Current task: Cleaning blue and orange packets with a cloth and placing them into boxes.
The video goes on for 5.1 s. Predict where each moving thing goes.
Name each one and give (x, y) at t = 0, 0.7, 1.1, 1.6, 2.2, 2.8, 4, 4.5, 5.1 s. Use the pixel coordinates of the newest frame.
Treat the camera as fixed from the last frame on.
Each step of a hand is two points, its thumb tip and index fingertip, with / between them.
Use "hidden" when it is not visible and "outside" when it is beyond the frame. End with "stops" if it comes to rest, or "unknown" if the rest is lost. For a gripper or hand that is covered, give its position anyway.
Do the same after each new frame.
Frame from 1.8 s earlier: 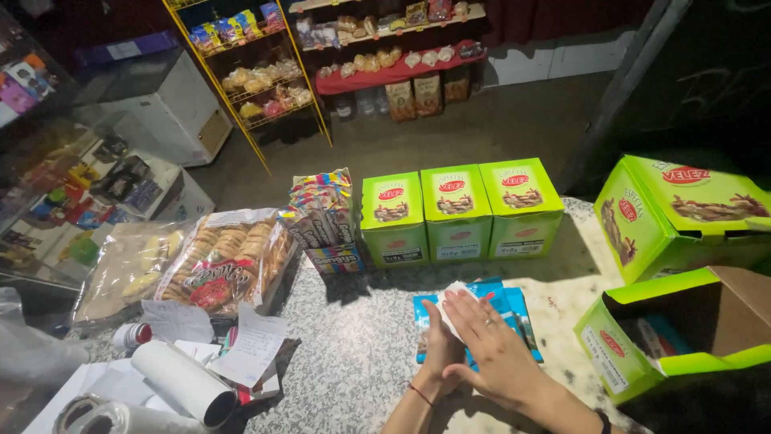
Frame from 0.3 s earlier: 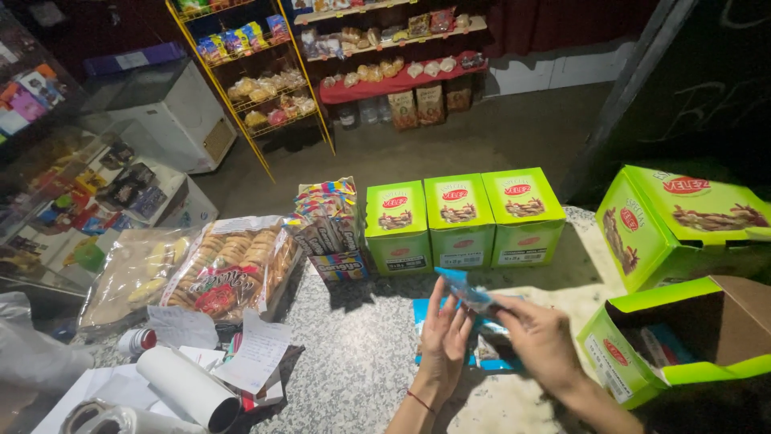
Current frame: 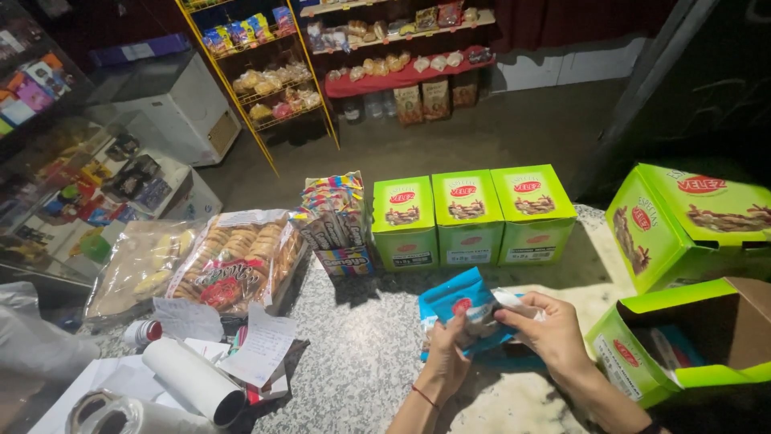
white cloth: (517, 306) (459, 332) (485, 300) (463, 316) (467, 303) (475, 303) (537, 337) outside (761, 361)
blue Velez packet: (467, 311) (448, 296) (453, 301) (461, 302) (490, 314) (480, 321) (511, 348) (746, 330) (690, 343)
left hand: (465, 308)/(468, 303) (431, 295)/(467, 293) (439, 293)/(476, 282) (436, 294)/(481, 282) (442, 307)/(484, 293) (453, 300)/(488, 291) (480, 316)/(491, 296) (454, 301)/(477, 288) (452, 299)/(475, 290)
right hand: (495, 314)/(508, 313) (482, 359)/(454, 328) (511, 328)/(480, 298) (495, 339)/(464, 304) (484, 342)/(459, 307) (492, 336)/(470, 301) (506, 334)/(498, 318) outside/(762, 313) (697, 342)/(711, 309)

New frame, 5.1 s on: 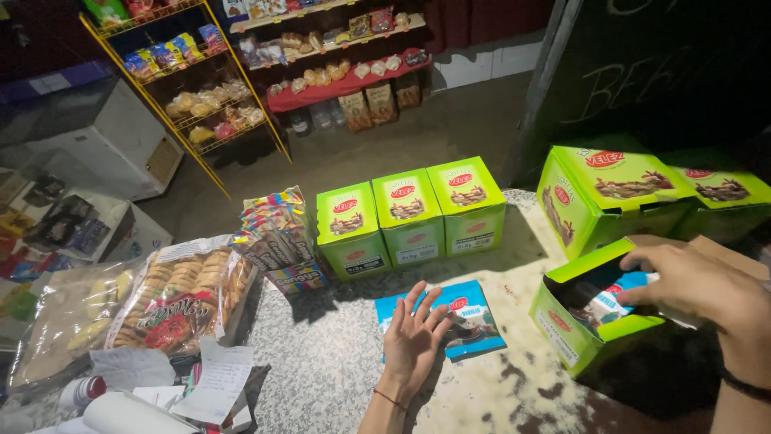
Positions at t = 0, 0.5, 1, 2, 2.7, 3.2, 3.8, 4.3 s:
white cloth: (670, 306) (578, 255) (470, 268) (425, 298) (418, 317) (412, 313) (431, 297) (409, 325)
blue Velez packet: (390, 317) (390, 317) (394, 313) (393, 304) (385, 308) (405, 303) (406, 317) (414, 311)
left hand: (402, 297)/(424, 285) (443, 315)/(445, 314) (434, 318)/(405, 297) (392, 297)/(404, 286) (377, 295)/(412, 282) (399, 300)/(418, 315) (401, 299)/(426, 288) (379, 298)/(420, 278)
right hand: (618, 299)/(628, 267) (534, 274)/(547, 210) (489, 294)/(465, 258) (465, 332)/(421, 299) (455, 336)/(412, 312) (435, 358)/(397, 333) (459, 325)/(425, 292) (440, 343)/(404, 316)

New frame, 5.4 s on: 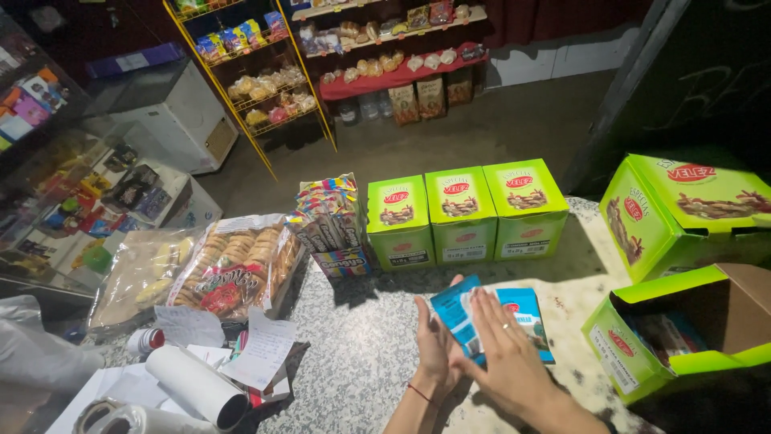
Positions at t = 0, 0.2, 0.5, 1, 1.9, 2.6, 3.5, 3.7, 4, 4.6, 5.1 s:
white cloth: (472, 306) (467, 318) (468, 316) (503, 300) (466, 323) (454, 325) (463, 312) (452, 331) (469, 307) (518, 312) (637, 297)
blue Velez packet: (464, 316) (455, 312) (450, 308) (459, 308) (449, 303) (455, 299) (489, 314) (471, 309) (477, 325) (487, 330) (578, 315)
left hand: (417, 296)/(463, 278) (407, 297)/(448, 271) (413, 293)/(443, 271) (458, 303)/(461, 289) (420, 290)/(465, 278) (429, 292)/(484, 296) (437, 301)/(492, 302) (419, 296)/(478, 304) (434, 295)/(483, 285) (469, 302)/(470, 312) (455, 298)/(487, 299)
right hand: (448, 354)/(469, 295) (443, 371)/(464, 308) (473, 356)/(463, 313) (492, 312)/(488, 294) (488, 348)/(460, 324) (494, 345)/(449, 314) (477, 346)/(450, 313) (478, 352)/(446, 321) (493, 332)/(465, 296) (527, 297)/(504, 286) (591, 295)/(581, 237)

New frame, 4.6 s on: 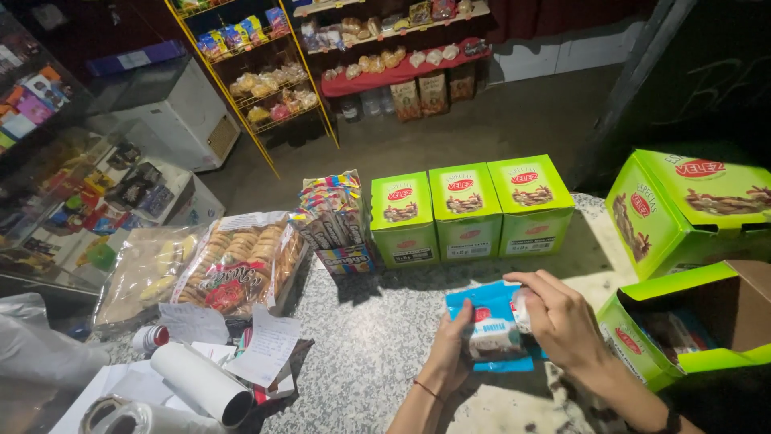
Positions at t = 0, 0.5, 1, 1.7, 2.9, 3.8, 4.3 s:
white cloth: (522, 309) (642, 293) outside (736, 318) hidden hidden hidden
blue Velez packet: (490, 327) (582, 312) (720, 323) (676, 338) (674, 327) stops
blue Velez packet: (525, 319) (525, 319) (525, 319) (525, 319) (511, 314) (485, 300) (466, 301)
left hand: (472, 299)/(473, 308) (458, 295)/(490, 295) (456, 295)/(487, 296) (456, 294)/(485, 296) (462, 298)/(471, 298) (468, 299)/(457, 319) (454, 298)/(465, 289)
right hand: (531, 293)/(507, 283) (595, 291)/(585, 233) (761, 281)/(728, 300) (685, 350)/(705, 317) (517, 339)/(529, 282) (465, 359)/(467, 353) (514, 332)/(483, 306)

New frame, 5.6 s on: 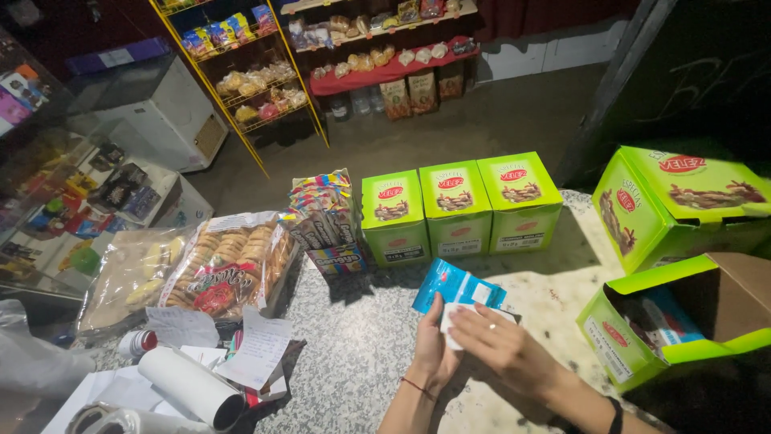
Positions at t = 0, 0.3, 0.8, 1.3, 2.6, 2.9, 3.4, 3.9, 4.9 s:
white cloth: (458, 323) (461, 317) (483, 286) (459, 308) (474, 309) (483, 302) (501, 289) (451, 321) (468, 304)
blue Velez packet: (459, 294) (463, 292) (471, 310) (493, 307) (468, 302) (465, 295) (462, 297) (450, 286) (468, 301)
left hand: (442, 291)/(472, 307) (430, 288)/(461, 293) (439, 291)/(475, 282) (430, 297)/(495, 294) (409, 296)/(455, 271) (435, 292)/(446, 272) (440, 288)/(468, 299) (426, 286)/(465, 284) (441, 289)/(470, 280)
right hand: (471, 343)/(450, 331) (488, 332)/(449, 311) (512, 308)/(479, 278) (453, 353)/(451, 302) (495, 339)/(469, 305) (490, 324)/(478, 300) (500, 299)/(493, 281) (475, 347)/(445, 315) (503, 326)/(462, 291)

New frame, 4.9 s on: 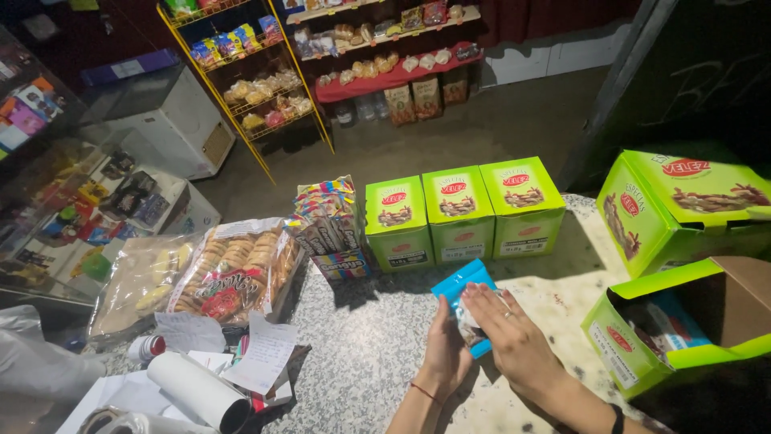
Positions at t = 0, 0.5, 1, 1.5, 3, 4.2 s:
white cloth: (471, 309) (471, 292) (476, 299) (511, 307) outside (680, 380)
blue Velez packet: (471, 305) (491, 323) (480, 320) (482, 329) (681, 325) hidden
left hand: (444, 293)/(472, 284) (438, 305)/(481, 291) (463, 300)/(480, 295) (457, 298)/(468, 302) (456, 298)/(475, 294) (464, 295)/(481, 292)
right hand: (506, 330)/(464, 296) (509, 329)/(466, 288) (504, 324)/(472, 287) (520, 290)/(499, 282) outside (642, 375)/(663, 356)

